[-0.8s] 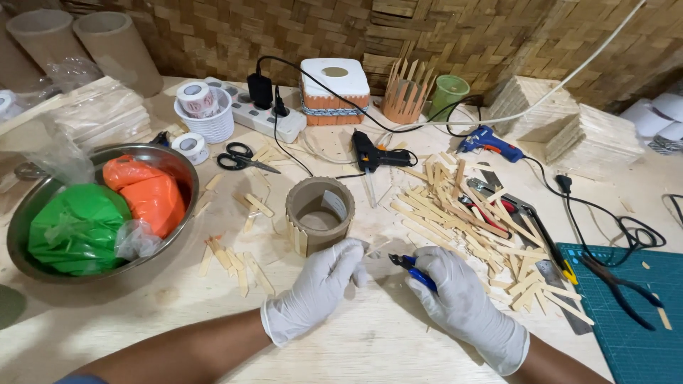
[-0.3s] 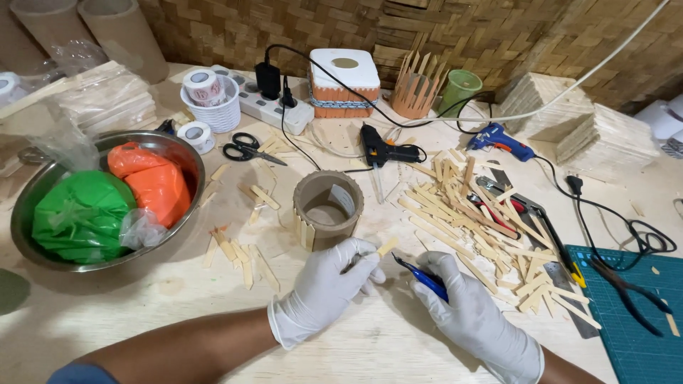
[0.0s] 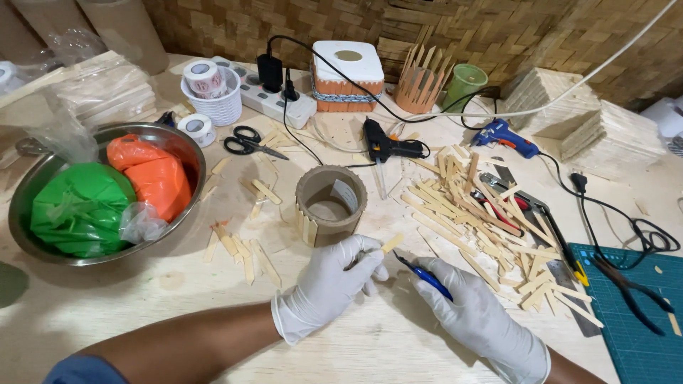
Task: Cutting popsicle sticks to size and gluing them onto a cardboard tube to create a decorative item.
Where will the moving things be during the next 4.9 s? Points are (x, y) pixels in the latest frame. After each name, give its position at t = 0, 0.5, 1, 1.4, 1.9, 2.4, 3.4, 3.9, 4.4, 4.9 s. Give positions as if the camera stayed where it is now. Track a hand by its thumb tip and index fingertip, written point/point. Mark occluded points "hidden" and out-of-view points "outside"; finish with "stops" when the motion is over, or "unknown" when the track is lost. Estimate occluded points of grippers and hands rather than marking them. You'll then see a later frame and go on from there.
short popsicle stick piece: (390, 245) (390, 246) (391, 247) (392, 249) (396, 254) (400, 261) (400, 264) (399, 262) (405, 271) (393, 254)
left hand: (379, 255)/(385, 256) (379, 257)/(384, 257) (380, 258)/(385, 258) (382, 260)/(388, 259) (383, 265)/(385, 272) (386, 272)/(386, 282) (389, 274)/(388, 284) (388, 273)/(384, 283) (392, 281)/(388, 292) (383, 263)/(382, 272)
right hand: (420, 287)/(417, 261) (421, 285)/(422, 274) (419, 286)/(418, 270) (416, 286)/(423, 268) (416, 285)/(408, 261) (411, 288)/(414, 263) (413, 292)/(406, 266) (404, 299)/(407, 274) (408, 289)/(423, 290) (412, 285)/(433, 274)

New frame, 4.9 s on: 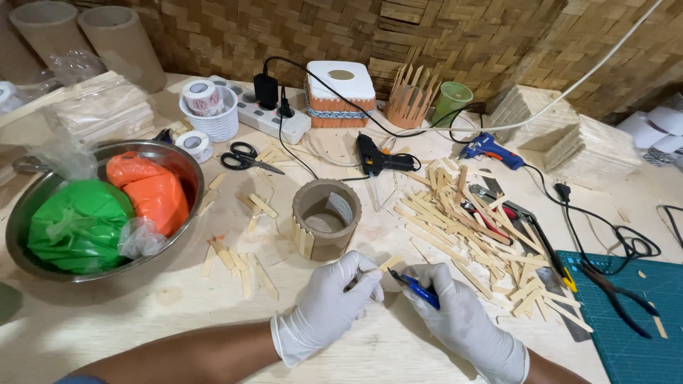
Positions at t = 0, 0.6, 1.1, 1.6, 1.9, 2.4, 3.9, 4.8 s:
blue-handled flush cutters: (416, 287) (415, 289) (416, 289) (442, 257) (436, 269) (438, 265) (422, 285) (423, 293)
short popsicle stick piece: (387, 265) (388, 264) (386, 262) (403, 282) (405, 296) (406, 300) (384, 269) (386, 276)
left hand: (378, 273)/(378, 283) (377, 273)/(378, 281) (377, 273)/(377, 279) (389, 287)/(393, 294) (394, 299)/(399, 304) (400, 301)/(402, 309) (380, 275)/(380, 276) (382, 282)/(381, 286)
right hand: (407, 295)/(426, 284) (408, 300)/(422, 295) (408, 300)/(425, 292) (423, 289)/(419, 265) (412, 294)/(412, 284) (410, 294)/(413, 285) (419, 290)/(427, 294) (414, 299)/(427, 289)

